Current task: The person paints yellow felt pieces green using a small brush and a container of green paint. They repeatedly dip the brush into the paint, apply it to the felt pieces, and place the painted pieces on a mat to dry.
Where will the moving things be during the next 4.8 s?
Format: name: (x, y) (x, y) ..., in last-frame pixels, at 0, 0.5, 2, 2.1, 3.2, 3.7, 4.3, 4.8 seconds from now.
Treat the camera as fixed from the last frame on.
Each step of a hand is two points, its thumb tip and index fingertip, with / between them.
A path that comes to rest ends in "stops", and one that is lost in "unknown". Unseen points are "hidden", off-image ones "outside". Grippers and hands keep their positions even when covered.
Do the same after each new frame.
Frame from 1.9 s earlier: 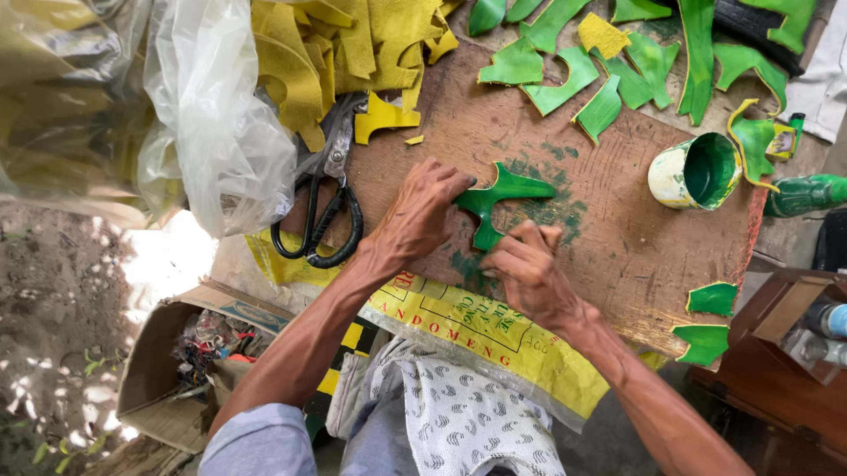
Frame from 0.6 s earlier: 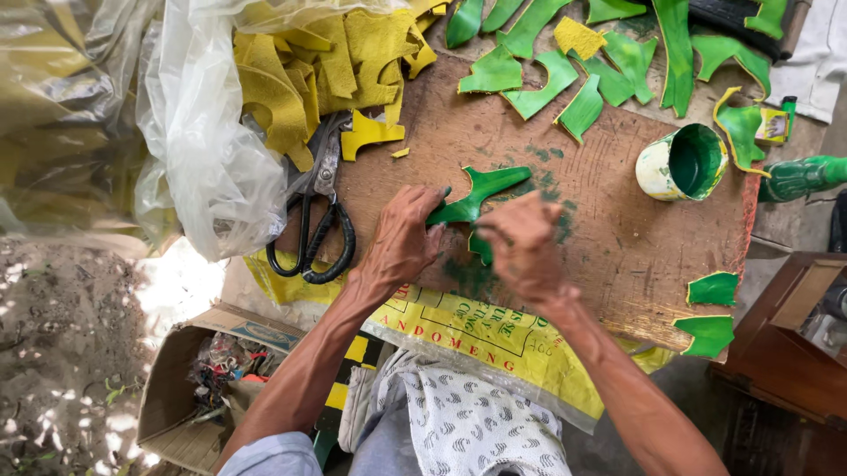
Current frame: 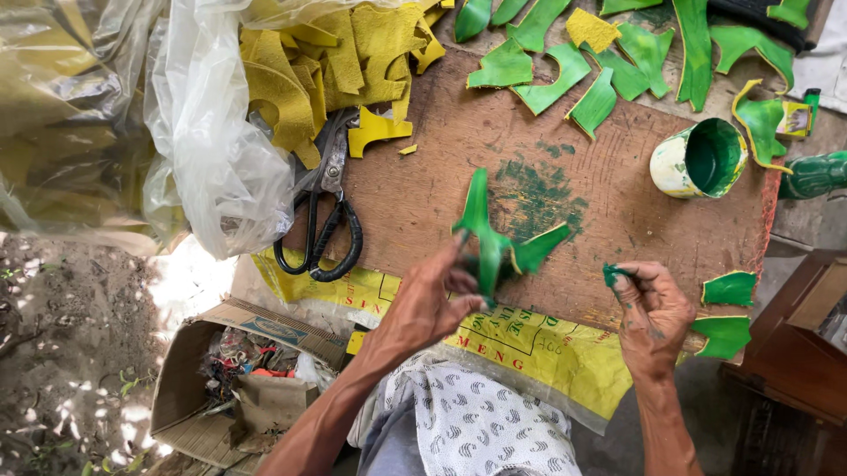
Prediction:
large branched green piece: (492, 245) (508, 263) (739, 227) (734, 226) (751, 220) stops
small green paint sponge: (613, 275) (571, 304) (717, 347) (718, 348) (775, 327) (801, 330) (576, 201) (562, 198)
small curled green piece with yellow edge: (761, 124) (761, 124) (761, 124) (761, 124) (715, 141) (657, 166) (531, 198) (525, 210)
left hand: (480, 303)/(469, 230) (472, 248)/(530, 205) (702, 267)/(726, 235) (701, 265)/(719, 234) (714, 99)/(708, 94) (671, 106)/(679, 101) (520, 218)/(516, 193) (509, 241)/(530, 176)
right hand: (616, 279)/(622, 269) (581, 309)/(582, 300) (719, 349)/(728, 348) (719, 348)/(727, 347) (774, 333)/(790, 332) (798, 334)/(807, 328) (584, 200)/(576, 194) (572, 197)/(567, 189)

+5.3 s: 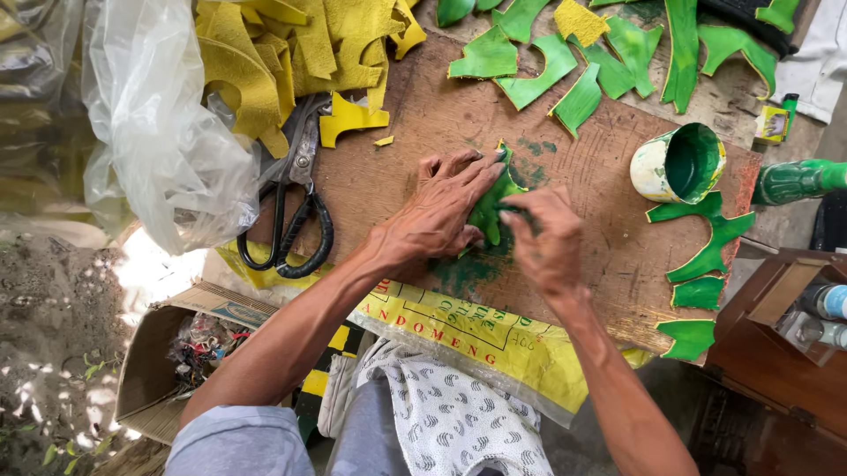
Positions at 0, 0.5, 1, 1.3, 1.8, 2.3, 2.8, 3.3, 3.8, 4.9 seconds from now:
small green paint sponge: (511, 212) (507, 186) (509, 166) (510, 154) (579, 199) (572, 190) (553, 208) (554, 210) (555, 231) (527, 209)
small curled green piece with yellow edge: (494, 205) (493, 205) (493, 205) (500, 199) (520, 205) (517, 210) (520, 201) (523, 204) (523, 199) (510, 202)
left hand: (475, 240)/(499, 162) (467, 246)/(491, 158) (467, 251)/(482, 165) (462, 253)/(484, 227) (485, 236)/(528, 168) (468, 248)/(531, 169) (476, 239)/(531, 204) (485, 237)/(524, 210) (489, 233)/(522, 208) (474, 245)/(493, 222)
right hand: (505, 210)/(505, 207) (518, 172)/(507, 180) (519, 156)/(518, 177) (511, 152)/(516, 150) (578, 198)/(579, 189) (571, 193)/(571, 182) (558, 208)/(558, 196) (554, 212)/(553, 202) (555, 227)/(554, 220) (526, 204)/(531, 206)

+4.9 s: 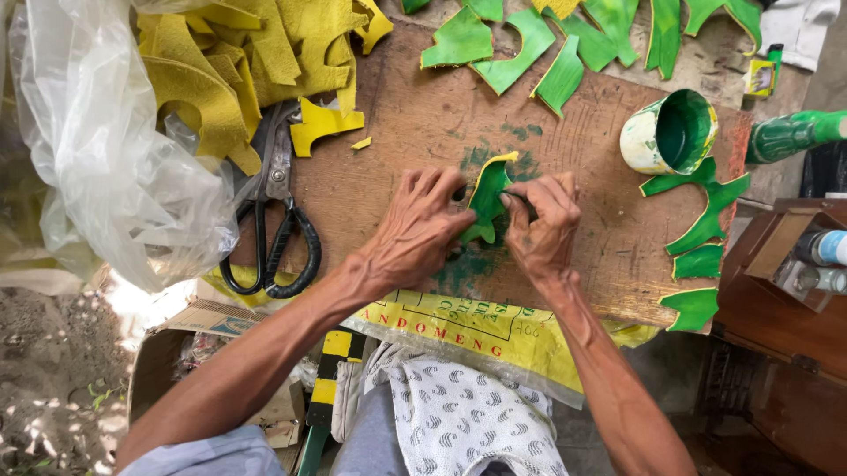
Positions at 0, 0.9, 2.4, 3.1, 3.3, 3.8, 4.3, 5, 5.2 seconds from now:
small green paint sponge: (508, 198) (543, 167) hidden (545, 82) (535, 118) (508, 206) (501, 247) hidden hidden
left hand: (457, 244)/(473, 218) (451, 232)/(490, 143) (451, 229)/(484, 141) (455, 241)/(473, 132) (457, 233)/(472, 140) (489, 153)/(535, 126) (476, 139)/(508, 115) (471, 132)/(505, 102) (477, 137)/(507, 110)
right hand: (507, 194)/(512, 195) (539, 162)/(541, 164) (518, 143)/(520, 150) (549, 69)/(547, 74) (551, 172)/(555, 172) (506, 209)/(507, 202) (501, 237)/(497, 247) (485, 157)/(484, 166) (480, 244)/(473, 258)

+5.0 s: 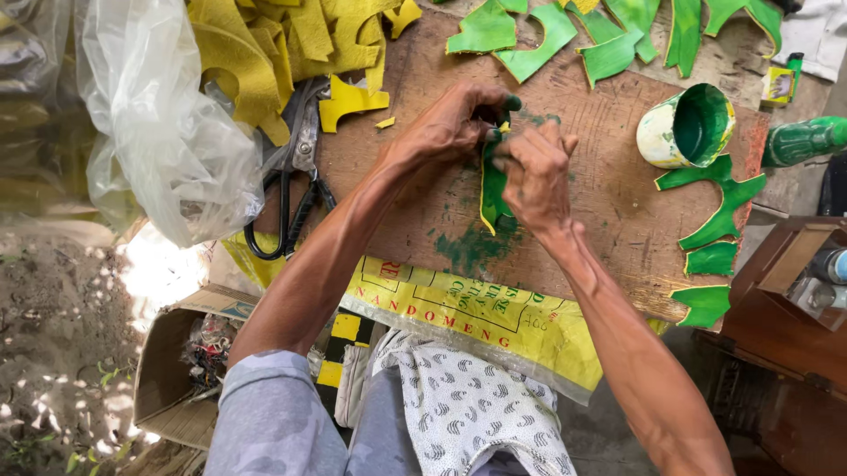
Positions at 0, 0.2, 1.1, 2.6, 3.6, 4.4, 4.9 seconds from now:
small green paint sponge: hidden hidden hidden (500, 231) (633, 240) hidden hidden
small curled green piece with yellow edge: (492, 189) (500, 181) (492, 184) (492, 184) (500, 189) (464, 205) (462, 208)
left hand: (485, 130)/(519, 103) (491, 135)/(520, 111) (484, 127)/(517, 105) (486, 137)/(509, 111) (484, 248)/(470, 183) (423, 249)/(421, 233) (425, 248)/(421, 238)
right hand: (498, 152)/(496, 160) (490, 232)/(483, 246) (497, 142)/(495, 150) (510, 214)/(503, 220) (634, 234)/(641, 232) (445, 240)/(447, 235) (485, 178)/(484, 188)

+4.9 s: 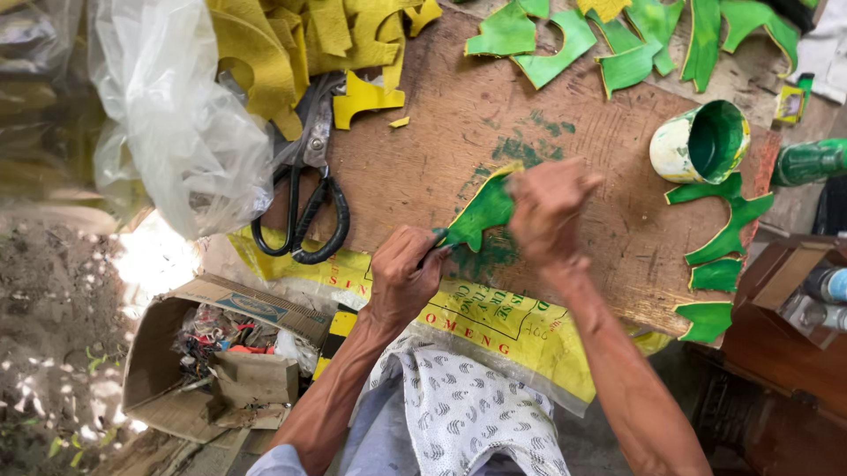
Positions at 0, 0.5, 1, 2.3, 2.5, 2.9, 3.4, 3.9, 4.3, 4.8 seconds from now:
small green paint sponge: hidden hidden hidden (637, 259) (611, 272) (616, 282) (751, 269) (749, 203) (796, 229) (775, 220)
small curled green piece with yellow edge: (484, 209) (483, 212) (474, 212) (502, 201) (555, 159) outside (706, 167) (722, 170) (729, 171) (729, 171)
arched green piece: (756, 17) (756, 17) (756, 17) (756, 17) (756, 17) (756, 17) (756, 17) (756, 17) (756, 17) (760, 61)
left hand: (442, 247)/(441, 237) (443, 249)/(439, 240) (444, 253)/(438, 244) (484, 150)/(524, 126) (522, 125)/(577, 102) (839, 70)/outside (724, 152)/(738, 162) (733, 165)/(748, 173) (792, 4)/(750, 15) (711, 56)/(739, 47)
right hand: (506, 180)/(504, 190) (534, 164)/(528, 177) (487, 212)/(483, 220) (634, 261)/(641, 260) (614, 273)/(622, 272) (616, 283)/(623, 282) (752, 270)/(762, 270) (750, 204)/(755, 201) (795, 228)/(808, 227) (774, 219)/(784, 218)

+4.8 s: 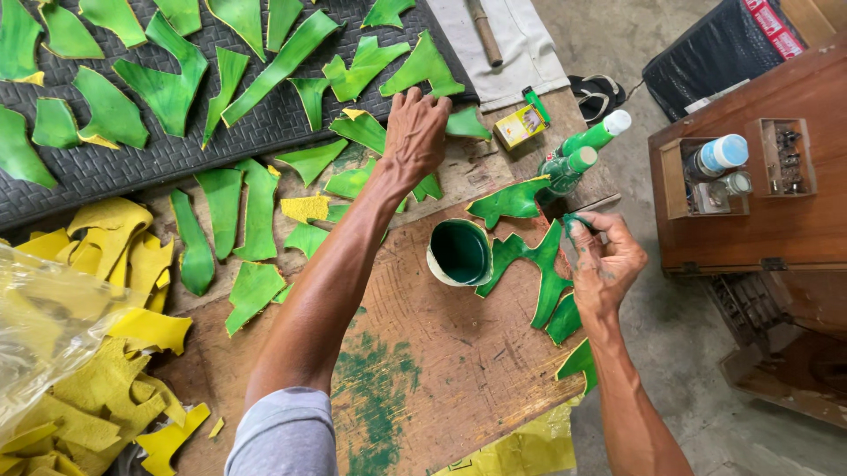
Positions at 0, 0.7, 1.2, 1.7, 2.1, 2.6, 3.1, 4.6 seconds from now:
small green paint sponge: (573, 223) (487, 309) (365, 400) (357, 415) (351, 456) (348, 433) (354, 429) (485, 260)
arched green piece: (453, 124) (325, 390) (353, 441) (348, 447) (343, 430) (330, 410) (333, 433) (345, 443)
left hand: (430, 130)/(440, 109) (335, 414)/(318, 410) (372, 475)/(365, 454) (313, 392)/(314, 371) (353, 374)/(363, 353) (322, 348)/(324, 334) (330, 395)/(326, 371) outside
right hand: (572, 223)/(577, 217) (488, 311)/(492, 301) (367, 397)/(363, 386) (360, 415)/(354, 406) (352, 461)/(348, 454) (349, 439)/(343, 431) (361, 429)/(356, 425) (489, 254)/(493, 249)

